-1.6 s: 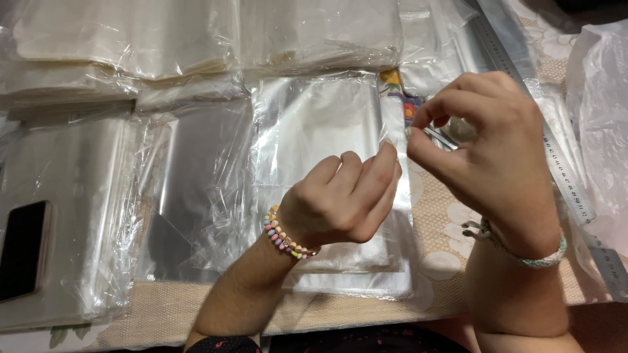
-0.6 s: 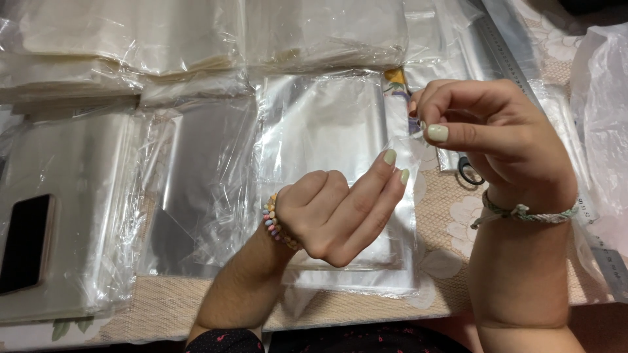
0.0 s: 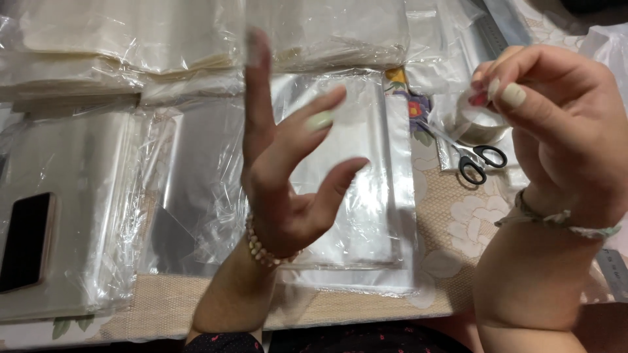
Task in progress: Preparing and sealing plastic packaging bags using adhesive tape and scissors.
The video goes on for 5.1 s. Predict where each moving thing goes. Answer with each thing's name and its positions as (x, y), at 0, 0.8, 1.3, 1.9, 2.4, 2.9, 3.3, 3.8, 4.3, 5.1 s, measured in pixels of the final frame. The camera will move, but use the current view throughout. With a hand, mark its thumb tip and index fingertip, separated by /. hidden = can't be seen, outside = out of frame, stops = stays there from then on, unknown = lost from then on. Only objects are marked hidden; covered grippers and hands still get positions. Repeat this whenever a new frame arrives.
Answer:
piece of clear tape: (480, 94) (422, 131) (443, 93) (481, 27) (392, 71) (362, 100) (362, 113) hidden hidden hidden
piece of clear tape: (255, 34) hidden hidden hidden hidden (257, 202) (253, 160) (168, 211) (176, 177) (172, 195)
left hand: (362, 162)/(331, 129) (389, 188)/(400, 212) (388, 200)/(380, 219) (367, 230)/(359, 216) (271, 300)/(307, 253) (319, 285)/(261, 215) (292, 241)/(264, 165) (247, 235)/(176, 216) (222, 218)/(174, 181) (205, 242)/(172, 199)
right hand: (498, 92)/(499, 88) (444, 184)/(434, 124) (441, 190)/(405, 163) (447, 153)/(482, 39) (363, 213)/(403, 85) (341, 207)/(375, 114) (338, 206)/(367, 122) (359, 167)/(398, 77) (314, 261)/(327, 192) (220, 266)/(198, 241)

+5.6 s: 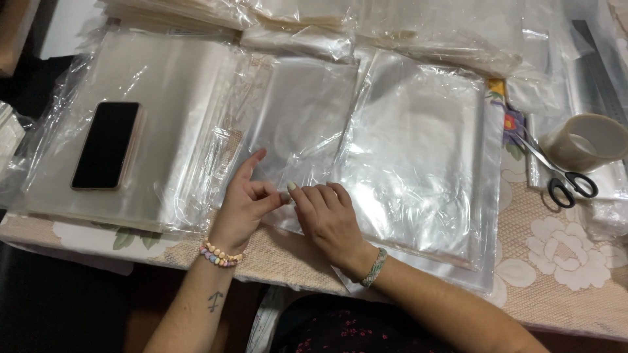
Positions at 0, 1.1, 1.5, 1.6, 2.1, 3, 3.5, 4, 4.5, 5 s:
small wrapped pack of clear bags: (417, 157) (534, 205) (577, 194) (594, 181) (495, 50) (411, 195) (407, 194) (418, 194) (411, 192) (412, 193)
piece of clear tape: (263, 150) (383, 59) (422, 30) outside (362, 81) (281, 223) (304, 235) (346, 212) (292, 199) (274, 179)
left hand: (290, 197)/(263, 150) (414, 74)/(420, 8) (406, 81)/(414, 34) (412, 50)/outside outside (293, 278)/(275, 225) (299, 266)/(303, 237) (332, 266)/(348, 214) (300, 247)/(287, 201) (294, 209)/(270, 184)
right hand: (299, 206)/(292, 185) outside unknown

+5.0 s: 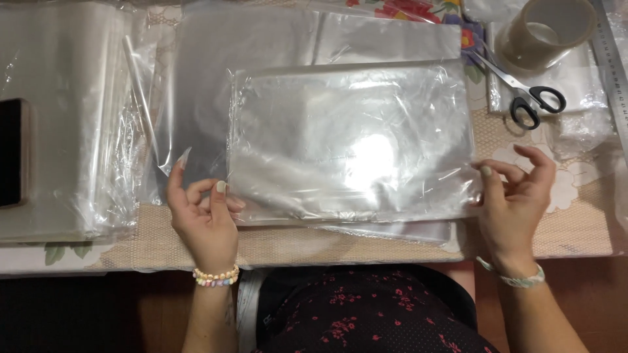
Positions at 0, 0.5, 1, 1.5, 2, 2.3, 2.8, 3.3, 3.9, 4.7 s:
small wrapped pack of clear bags: (351, 142) (350, 140) (347, 137) (345, 133) (346, 133) (345, 132) stops
piece of clear tape: hidden hidden hidden (370, 163) (398, 144) (386, 144) (387, 149) hidden hidden hidden
piece of clear tape: (185, 156) (189, 142) (358, 154) (330, 136) (333, 139) (334, 140) (334, 141) (317, 122) (320, 130) (274, 116)
left hand: (220, 185)/(180, 163) (219, 177)/(189, 148) (371, 201)/(360, 159) (372, 197)/(332, 137) (372, 198)/(333, 140) (373, 199)/(335, 141) (373, 198)/(335, 140) (344, 190)/(313, 125) (341, 195)/(322, 131) (340, 177)/(278, 121)
right hand: (487, 168)/(513, 151) (471, 163)/(500, 140) (467, 161)/(500, 136) (384, 142)/(373, 160) (401, 153)/(407, 146) (392, 155)/(394, 143) (394, 160)/(410, 125) (349, 142)/(327, 95) (325, 135)/(317, 131) (321, 103)/(327, 82)

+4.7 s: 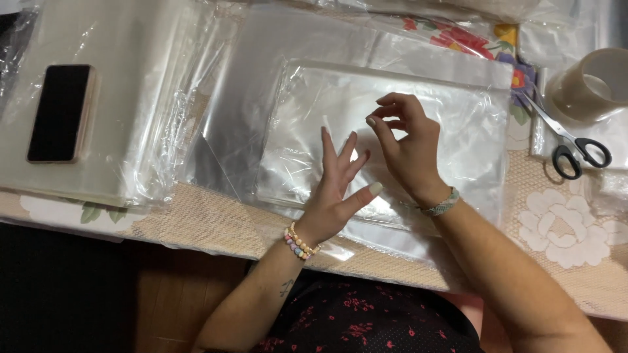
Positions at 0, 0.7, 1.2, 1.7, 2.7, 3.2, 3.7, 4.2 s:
piece of clear tape: (326, 124) (354, 124) (362, 123) (351, 134) (323, 138) hidden hidden hidden
left hand: (380, 192)/(326, 128) (371, 190)/(346, 128) (349, 223)/(354, 207) (304, 190)/(300, 153) (304, 193)/(283, 144) (320, 183)/(314, 144) (363, 180)/(351, 126) (393, 137)/(376, 85)
right hand: (370, 118)/(381, 99) (362, 120)/(356, 123) (364, 124)/(363, 120) (347, 132)/(350, 128) (316, 150)/(338, 133) (366, 123)/(383, 90) (421, 184)/(442, 138) (400, 142)/(430, 103)

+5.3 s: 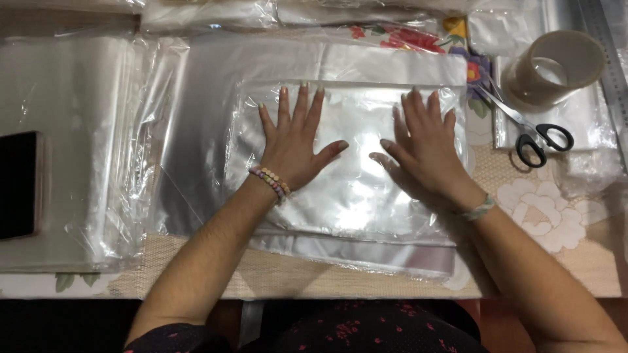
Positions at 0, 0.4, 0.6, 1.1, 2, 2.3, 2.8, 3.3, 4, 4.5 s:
small wrapped pack of clear bags: (348, 162) (348, 162) (344, 158) (343, 147) (354, 57) (353, 162) (348, 180) (322, 163) (27, 99) (74, 145)
black smartphone: (19, 184) (19, 184) (19, 184) (19, 184) (19, 184) (19, 184) (19, 184) (15, 170) outside outside
left hand: (348, 145)/(320, 91) (348, 233)/(375, 214) (350, 229)/(374, 208) (351, 184)/(356, 192) (270, 43)/outside (210, 137)/(253, 93) (267, 231)/(267, 173) (48, 193)/outside outside outside
right hand: (386, 139)/(408, 97) (449, 260)/(444, 224) (457, 238)/(448, 223) (457, 184)/(449, 175) (404, 135)/(399, 116) (420, 160)/(407, 169) (402, 187)/(405, 172) (355, 169)/(352, 171) (8, 88)/(0, 92) (86, 148)/(121, 130)

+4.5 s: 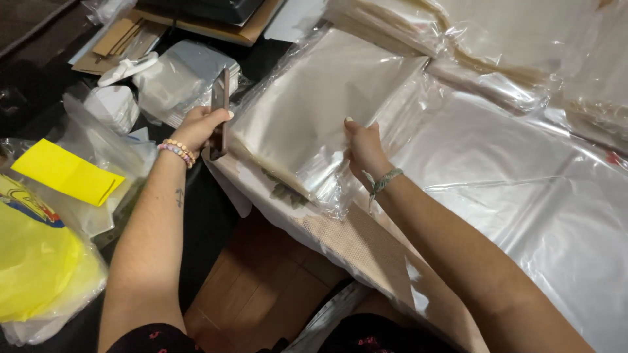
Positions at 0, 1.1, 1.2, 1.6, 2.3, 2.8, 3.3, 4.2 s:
small wrapped pack of clear bags: (319, 113) (332, 109) (338, 113) stops
black smartphone: (221, 113) (276, 97) (307, 93) (343, 93) (387, 120) stops
wide pack of clear plastic sheets: (535, 206) (535, 206) (535, 206) (535, 206) (516, 230) (551, 238) (572, 241) outside
left hand: (231, 118)/(224, 120) (287, 124)/(261, 82) (312, 122)/(291, 71) (368, 121)/(358, 72) (426, 118)/(379, 107) (443, 133)/(407, 109) (457, 138)/(408, 125) (430, 147)/(402, 131)
right hand: (347, 121)/(363, 122) (287, 193)/(284, 156) (323, 207)/(314, 173) outside outside outside (620, 307)/outside outside

